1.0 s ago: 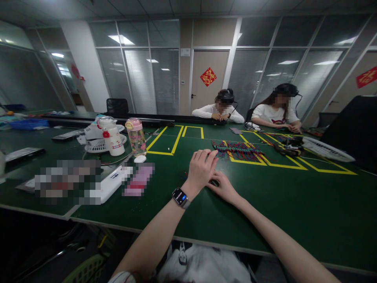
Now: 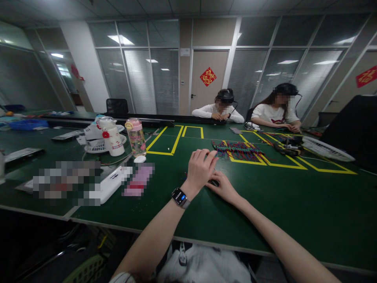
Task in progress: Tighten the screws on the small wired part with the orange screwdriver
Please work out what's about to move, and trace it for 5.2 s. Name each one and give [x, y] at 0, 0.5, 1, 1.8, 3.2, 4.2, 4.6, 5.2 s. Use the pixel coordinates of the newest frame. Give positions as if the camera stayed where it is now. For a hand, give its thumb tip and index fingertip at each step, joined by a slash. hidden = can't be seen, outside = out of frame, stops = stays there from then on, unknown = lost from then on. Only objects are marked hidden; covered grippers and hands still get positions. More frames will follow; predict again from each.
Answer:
left hand: [216, 159]/[216, 152] [216, 159]/[216, 151] [216, 159]/[216, 151] [212, 158]/[217, 149] [213, 158]/[215, 154] [213, 159]/[217, 150] [215, 159]/[218, 151] [208, 151]/[213, 147]

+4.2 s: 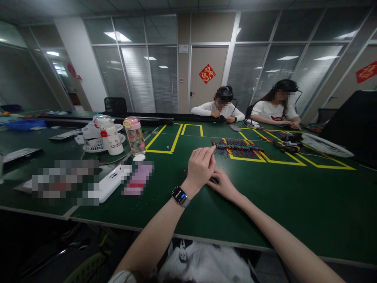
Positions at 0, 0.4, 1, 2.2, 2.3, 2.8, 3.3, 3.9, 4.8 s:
left hand: [213, 156]/[217, 148] [215, 156]/[217, 148] [208, 149]/[213, 145] [210, 151]/[213, 147] [207, 149]/[212, 145] [209, 150]/[214, 145] [210, 152]/[215, 144] stops

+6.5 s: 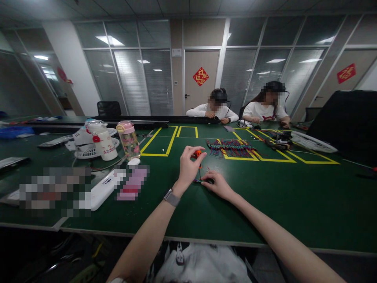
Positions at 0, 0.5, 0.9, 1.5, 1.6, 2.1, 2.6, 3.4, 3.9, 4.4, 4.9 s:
left hand: [204, 153]/[205, 149] [210, 159]/[211, 151] [208, 160]/[213, 148] [209, 158]/[209, 151] [210, 158]/[208, 152] [209, 158]/[210, 150] [204, 154]/[210, 147] [200, 151]/[204, 146] [199, 151]/[204, 145] [202, 152]/[205, 146] [203, 152]/[205, 148]

